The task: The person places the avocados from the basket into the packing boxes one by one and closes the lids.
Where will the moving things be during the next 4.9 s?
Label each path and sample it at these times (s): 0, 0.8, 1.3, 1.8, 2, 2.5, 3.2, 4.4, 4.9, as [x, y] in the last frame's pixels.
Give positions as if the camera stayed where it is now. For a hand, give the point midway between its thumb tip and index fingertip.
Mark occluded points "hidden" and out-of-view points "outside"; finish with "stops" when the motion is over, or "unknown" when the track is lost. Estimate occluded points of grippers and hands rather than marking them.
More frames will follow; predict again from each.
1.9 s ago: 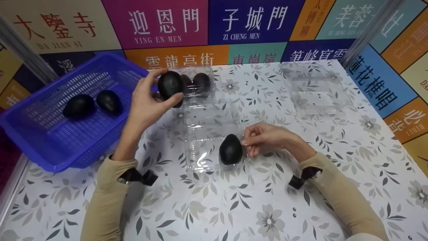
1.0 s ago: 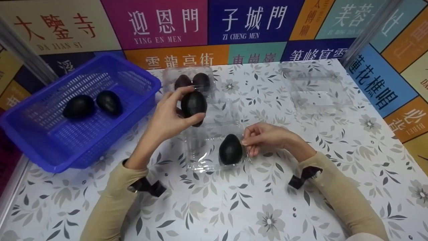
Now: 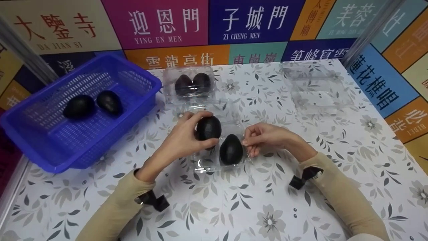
dark avocado: [209, 130] [210, 141] [212, 143] [212, 145] stops
left hand: [219, 124] [221, 136] [222, 138] [222, 141] [222, 141] [222, 140] [211, 125] [192, 123] [193, 126]
right hand: [249, 142] [249, 141] [249, 142] [249, 142] [249, 142] [250, 142] [249, 138] [244, 120] [245, 121]

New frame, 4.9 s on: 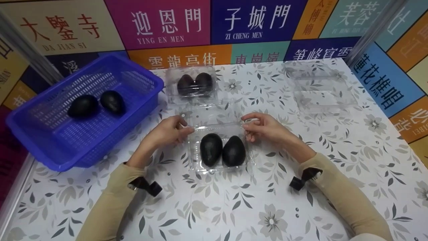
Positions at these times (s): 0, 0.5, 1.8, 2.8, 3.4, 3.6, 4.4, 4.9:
left hand: [195, 126] [194, 128] [196, 123] [197, 121] [194, 117] [194, 116] [196, 126] [197, 133]
right hand: [247, 121] [247, 122] [250, 119] [253, 117] [254, 115] [255, 114] [253, 120] [256, 130]

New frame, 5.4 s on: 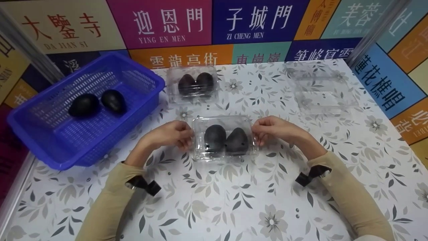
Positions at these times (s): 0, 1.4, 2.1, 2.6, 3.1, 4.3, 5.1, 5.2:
dark avocado: [215, 139] [214, 124] stops
clear plastic clamshell box: [224, 137] [221, 123] stops
left hand: [198, 133] [197, 122] [199, 124] [199, 126] [200, 132] [201, 139] stops
right hand: [257, 130] [254, 118] [254, 121] [254, 127] [253, 136] stops

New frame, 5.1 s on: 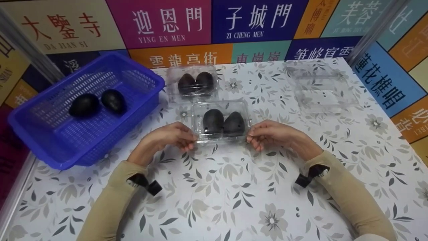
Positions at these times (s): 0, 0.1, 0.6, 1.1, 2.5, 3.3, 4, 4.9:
dark avocado: [213, 123] [214, 122] [218, 120] [225, 116] [243, 103] [242, 95] [242, 88] [241, 82]
clear plastic clamshell box: [221, 121] [222, 121] [226, 118] [232, 115] [251, 103] [250, 95] [250, 88] [249, 82]
left hand: [202, 138] [202, 138] [207, 135] [215, 131] [235, 115] [235, 106] [235, 98] [236, 91]
right hand: [254, 135] [254, 135] [259, 133] [266, 128] [282, 114] [279, 103] [279, 95] [276, 86]

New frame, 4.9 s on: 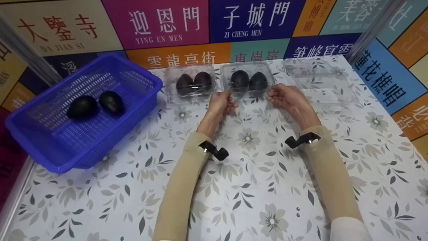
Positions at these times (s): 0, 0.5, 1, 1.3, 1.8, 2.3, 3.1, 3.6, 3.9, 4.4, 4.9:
empty clear plastic clamshell box: [320, 83] [320, 83] [320, 83] [320, 83] [320, 83] [320, 83] [320, 83] [320, 83] [320, 83] [319, 86] [315, 90]
left hand: [235, 91] [236, 92] [243, 97] [247, 99] [261, 98] [268, 99] [279, 99] [285, 100] [288, 100] [297, 101] [297, 100]
right hand: [275, 85] [275, 85] [273, 90] [278, 85] [299, 75] [319, 69] [355, 70] [352, 76] [349, 78] [348, 86] [342, 92]

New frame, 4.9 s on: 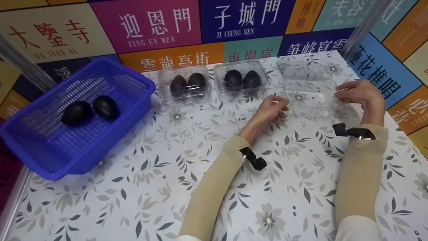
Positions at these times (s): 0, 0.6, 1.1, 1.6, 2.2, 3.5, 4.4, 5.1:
empty clear plastic clamshell box: [307, 88] [306, 94] [304, 95] [305, 97] [304, 102] [300, 115] [296, 126] [290, 131]
left hand: [291, 98] [287, 100] [286, 104] [286, 106] [284, 110] [280, 127] [278, 141] [271, 150]
right hand: [337, 88] [335, 97] [336, 102] [338, 104] [337, 110] [338, 127] [337, 137] [331, 142]

